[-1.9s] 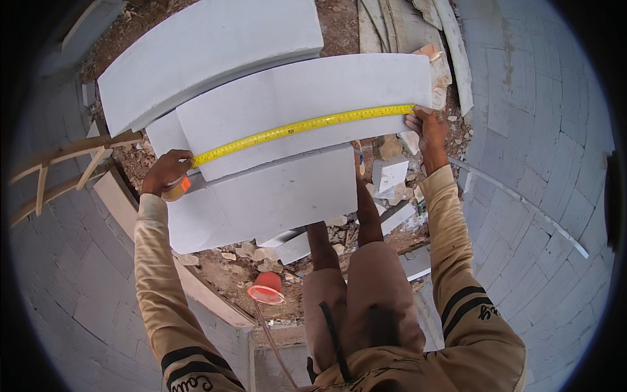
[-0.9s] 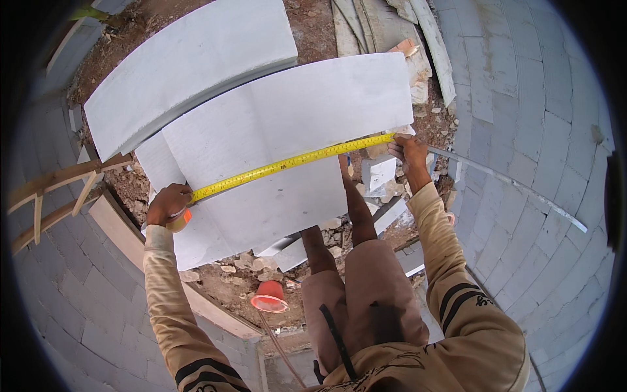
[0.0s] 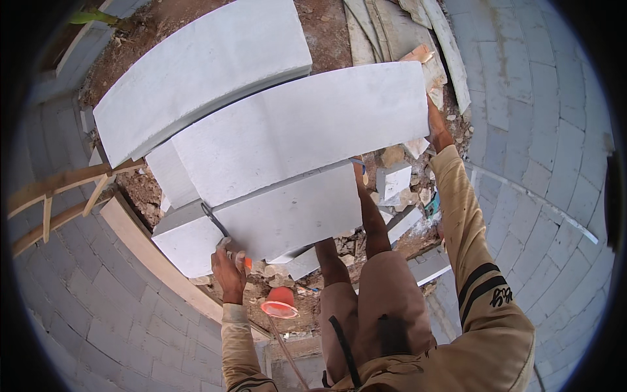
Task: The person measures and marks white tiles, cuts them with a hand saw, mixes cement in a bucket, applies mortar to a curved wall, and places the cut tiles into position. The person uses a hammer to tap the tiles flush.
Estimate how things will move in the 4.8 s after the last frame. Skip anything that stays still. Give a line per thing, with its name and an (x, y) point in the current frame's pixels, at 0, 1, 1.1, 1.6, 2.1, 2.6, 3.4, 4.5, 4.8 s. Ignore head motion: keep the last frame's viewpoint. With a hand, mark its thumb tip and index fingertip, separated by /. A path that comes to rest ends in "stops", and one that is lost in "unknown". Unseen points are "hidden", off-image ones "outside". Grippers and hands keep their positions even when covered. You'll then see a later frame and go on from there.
orange tape measure: (235, 257) (230, 231) (241, 224) (240, 247) stops
long white concrete block: (306, 125) (318, 115) (318, 115) (318, 115) (318, 115) (318, 115) (273, 125) (275, 138) (275, 138)
hand saw with teal handle: hidden (441, 192) (441, 192) (441, 192) (436, 191) (442, 213) (472, 243) (432, 181) (431, 167)
left hand: (245, 250)/(226, 237) (235, 217)/(215, 211) (251, 218)/(228, 207) (349, 248)/(336, 237) (345, 245)/(345, 234) (361, 244)/(356, 237) (344, 64)/(329, 52) (357, 79)/(330, 75) (356, 78)/(331, 71)
right hand: (424, 90)/(409, 90) (387, 265)/(386, 266) (380, 292)/(381, 292) (403, 268)/(403, 267) (416, 213)/(422, 203) (430, 233)/(433, 229) (435, 297)/(426, 284) (432, 259)/(421, 246) (431, 256)/(422, 240)

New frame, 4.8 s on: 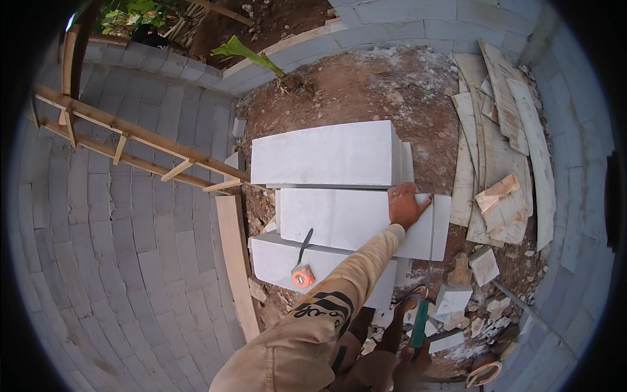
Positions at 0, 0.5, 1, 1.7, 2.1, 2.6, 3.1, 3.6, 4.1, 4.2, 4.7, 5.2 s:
hand saw with teal handle: (428, 274) (429, 293) (436, 289) (433, 250) (428, 277) (426, 255) (431, 195) (434, 202) (433, 203) (434, 205) (434, 205) (435, 233)
left hand: (429, 199)/(414, 189) (426, 200)/(412, 190) (425, 196)/(408, 192) (428, 196)/(411, 192) (428, 197)/(413, 194) (421, 195)/(415, 197) (416, 201)/(407, 195) (382, 193)/(360, 191) (381, 195)/(359, 192) (380, 194)/(357, 192) (374, 197)/(351, 199) (376, 198)/(352, 201)
right hand: (411, 346)/(418, 336) (413, 353)/(420, 344) (407, 359)/(412, 348) (430, 304)/(424, 303) (414, 361)/(413, 351) (427, 328)/(424, 320) (443, 237)/(450, 231) (438, 242)/(432, 248) (435, 243)/(434, 246) (435, 240)/(434, 243) (435, 245)/(433, 245) (434, 284)/(433, 288)

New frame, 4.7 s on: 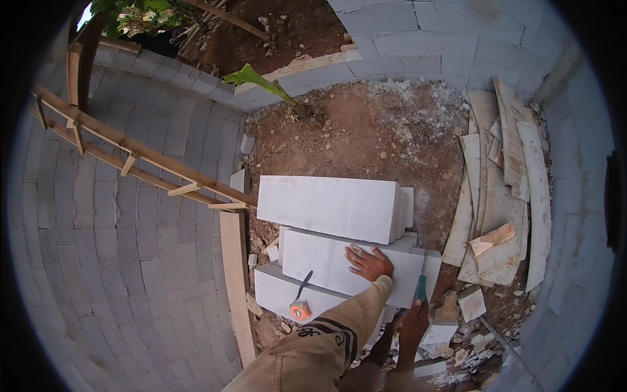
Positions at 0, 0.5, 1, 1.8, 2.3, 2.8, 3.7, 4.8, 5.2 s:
hand saw with teal handle: (423, 269) (419, 297) (422, 294) (404, 345) (409, 338) (408, 336) (409, 331) (421, 276) (421, 278)
right hand: (420, 300)/(419, 298) (414, 334)/(414, 334) (418, 338)/(416, 337) (389, 391)/(397, 382) (398, 388)/(401, 378) (396, 382)/(402, 371) (400, 374)/(407, 362) (413, 312)/(417, 310) (412, 320)/(417, 317)

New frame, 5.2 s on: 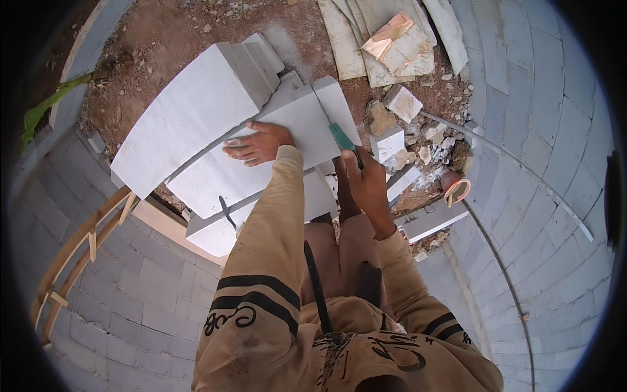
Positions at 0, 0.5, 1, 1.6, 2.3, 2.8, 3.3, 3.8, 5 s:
hand saw with teal handle: (329, 122) (329, 121) (333, 129) (367, 213) (334, 133) (336, 141) (333, 143) (339, 156) (370, 202)
left hand: (245, 122)/(223, 145) (244, 122)/(222, 144) (245, 119)/(222, 141) (244, 123)/(222, 146) (242, 121)/(221, 144) (239, 122)/(218, 144) (236, 123)/(216, 146) stops
right hand: (354, 177)/(356, 164) (350, 171)/(352, 161) (355, 182)/(357, 169) (384, 271)/(384, 248) (354, 186)/(356, 171) (349, 200)/(355, 182) (337, 202)/(349, 184) (343, 220)/(354, 201) (372, 252)/(379, 222)

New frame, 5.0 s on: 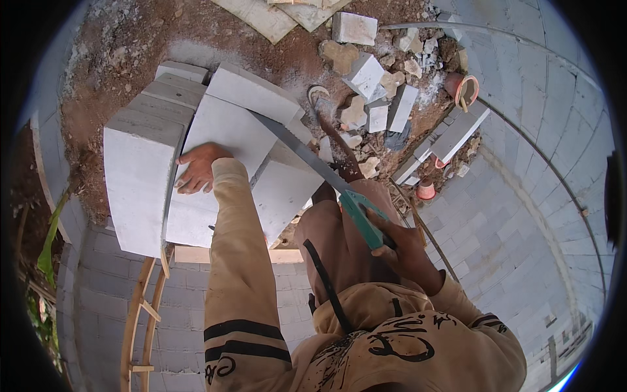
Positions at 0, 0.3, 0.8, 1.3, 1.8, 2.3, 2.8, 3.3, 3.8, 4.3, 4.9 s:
hand saw with teal handle: (328, 174) (317, 165) (333, 179) (332, 179) (333, 174) (323, 164) (359, 124) (293, 120) (270, 77) (138, 183) (135, 173)
left hand: (177, 162)/(180, 187) (177, 164)/(178, 190) (179, 163)/(181, 188) (182, 159)/(182, 186) (179, 160)/(180, 186) (178, 161)/(180, 187) (181, 159)/(179, 186) (178, 158)/(179, 184) (183, 152)/(181, 180) (205, 191)/(190, 207) (191, 236)/(197, 231)
right hand: (354, 236)/(354, 191) (351, 236)/(354, 198) (370, 253)/(374, 212) (377, 253)/(378, 214) (371, 237)/(370, 204) (351, 214)/(353, 182) (408, 184)/(398, 163) (333, 151)/(325, 132) (315, 131)/(310, 93) (182, 152)/(156, 170) (253, 68)/(242, 74)

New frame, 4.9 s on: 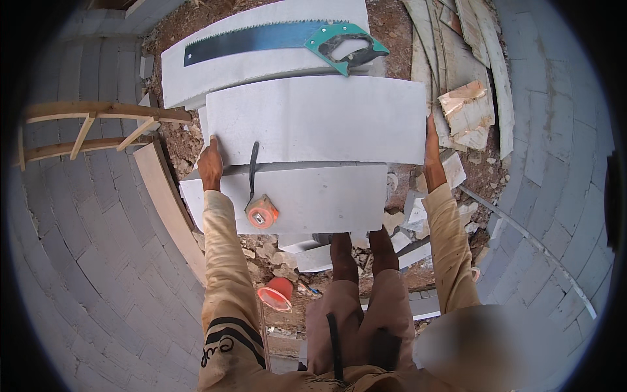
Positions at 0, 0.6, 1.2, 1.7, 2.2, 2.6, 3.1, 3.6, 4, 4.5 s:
long white concrete block: (315, 122) (322, 115) (323, 113) (367, 193) (396, 259) (440, 301) (434, 313) (431, 286) (431, 263) (434, 263)
left hand: (212, 134)/(211, 144) (195, 107)/(184, 117) (272, 135)/(297, 77) (278, 204)/(354, 161) (401, 298)/(438, 283) (458, 321)/(455, 326) (448, 317)/(444, 331) (443, 286)/(443, 297) (439, 264)/(445, 273) (439, 263)/(449, 268)
right hand: (432, 111)/(412, 107) (439, 88)/(425, 99) (390, 127)/(368, 74) (424, 237)/(438, 194) (384, 300)/(443, 272) (418, 323)/(456, 319) (421, 328)/(442, 331) (426, 300)/(442, 301) (431, 276)/(444, 276) (436, 282)/(443, 281)

